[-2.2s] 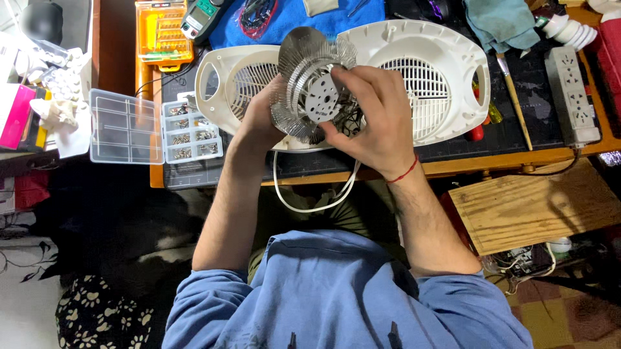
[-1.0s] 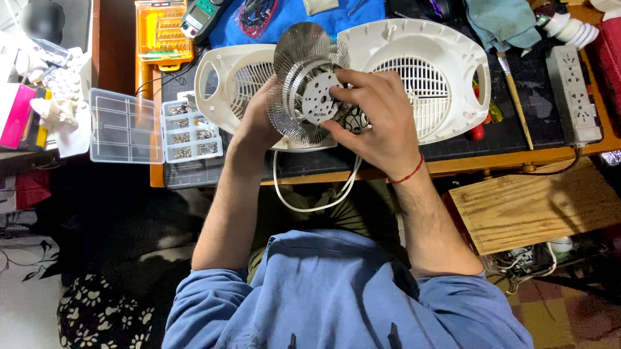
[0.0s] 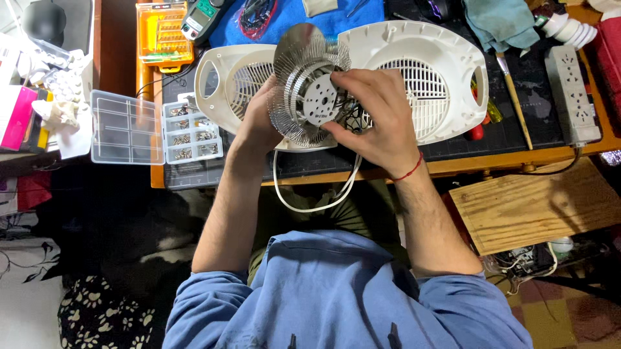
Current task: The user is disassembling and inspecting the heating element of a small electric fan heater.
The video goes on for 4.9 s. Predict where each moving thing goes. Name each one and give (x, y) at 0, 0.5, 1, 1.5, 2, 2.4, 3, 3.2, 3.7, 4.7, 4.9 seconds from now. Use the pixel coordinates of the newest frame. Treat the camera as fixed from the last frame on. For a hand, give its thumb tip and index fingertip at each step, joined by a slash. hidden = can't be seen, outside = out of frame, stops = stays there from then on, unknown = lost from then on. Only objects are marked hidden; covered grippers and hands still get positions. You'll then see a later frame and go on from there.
left hand: (289, 86)/(296, 67) (289, 84)/(295, 65) (294, 85)/(299, 67) (300, 92)/(303, 73) (297, 93)/(299, 72) (297, 95)/(299, 74) (298, 99)/(299, 79) (298, 101)/(297, 81) (292, 83)/(311, 69) (298, 104)/(309, 74) (289, 98)/(303, 67)
right hand: (321, 118)/(332, 76) (336, 104)/(337, 78) (338, 101)/(339, 101) (332, 104)/(335, 89) (323, 110)/(341, 96) (327, 103)/(339, 91) (326, 109)/(335, 64) (314, 120)/(330, 66) (311, 121)/(325, 74) (315, 125)/(331, 83) (318, 125)/(329, 82)

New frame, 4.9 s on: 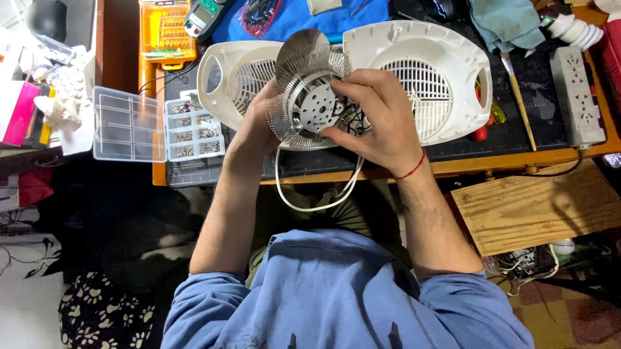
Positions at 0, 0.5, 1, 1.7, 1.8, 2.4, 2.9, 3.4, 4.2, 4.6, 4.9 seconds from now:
heating element and metal fan assembly: (310, 93) (310, 93) (312, 90) (316, 89) (317, 86) (332, 75) (385, 54) (390, 57) (325, 83) stops
left hand: (292, 96)/(306, 65) (294, 93)/(302, 70) (299, 92)/(313, 70) (302, 82)/(315, 67) (299, 84)/(312, 68) (279, 63)/(325, 52) (351, 95)/(347, 36) (341, 98)/(354, 51) (273, 73)/(312, 55) (303, 74)/(311, 82) (294, 84)/(306, 78)
right hand: (321, 125)/(333, 81) (317, 129)/(333, 82) (319, 123)/(334, 76) (321, 121)/(341, 75) (323, 117)/(340, 72) (361, 88)/(359, 64) (414, 69)/(416, 43) (419, 77)/(424, 87) (333, 115)/(352, 76) (327, 117)/(350, 69) (328, 116)/(357, 64)

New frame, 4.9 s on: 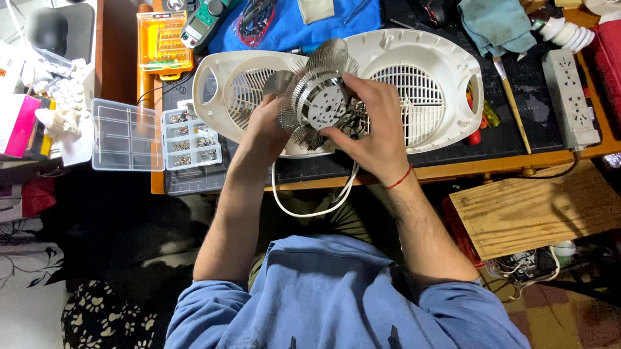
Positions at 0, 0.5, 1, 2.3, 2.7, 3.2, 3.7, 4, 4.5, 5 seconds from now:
heating element and metal fan assembly: (318, 96) (318, 100) (315, 97) (318, 94) (316, 94) (319, 93) (318, 93) (318, 91) (331, 82) (333, 78)
left hand: (288, 93)/(300, 87) (287, 86)/(289, 96) (290, 79)/(298, 83) (305, 90)/(306, 64) (303, 85)/(308, 64) (302, 84)/(307, 63) (303, 88)/(304, 68) (310, 93)/(301, 62) (312, 87)/(311, 58) (314, 88)/(308, 55)
right hand: (320, 124)/(346, 75) (321, 128)/(344, 88) (317, 124)/(336, 78) (319, 120)/(345, 83) (321, 118)/(344, 85) (318, 119)/(346, 81) (317, 121)/(345, 84) (322, 119)/(346, 78) (333, 112)/(364, 72) (336, 108)/(366, 67)

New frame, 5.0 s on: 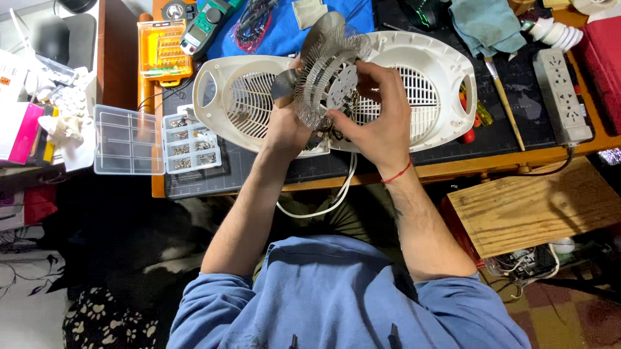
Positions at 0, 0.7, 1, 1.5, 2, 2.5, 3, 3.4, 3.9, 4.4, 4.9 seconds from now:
heating element and metal fan assembly: (327, 78) (323, 80) (322, 81) (321, 83) (320, 84) (319, 85) (313, 85) (308, 88) (303, 90) stops
left hand: (309, 88)/(303, 57) (303, 93)/(292, 60) (309, 95)/(296, 64) (314, 97)/(300, 62) (309, 98)/(302, 63) (308, 103)/(296, 65) (290, 116)/(285, 63) (299, 111)/(280, 68) (292, 108)/(275, 66) (296, 113)/(286, 71) (297, 108)/(284, 76)
right hand: (331, 106)/(358, 66) (326, 111)/(350, 68) (323, 111)/(349, 67) (328, 112)/(349, 73) (325, 113)/(344, 67) (322, 111)/(343, 71) (315, 111)/(335, 67) (308, 116)/(328, 71) (319, 108)/(321, 71) (325, 109)/(326, 77) (319, 108)/(316, 78)

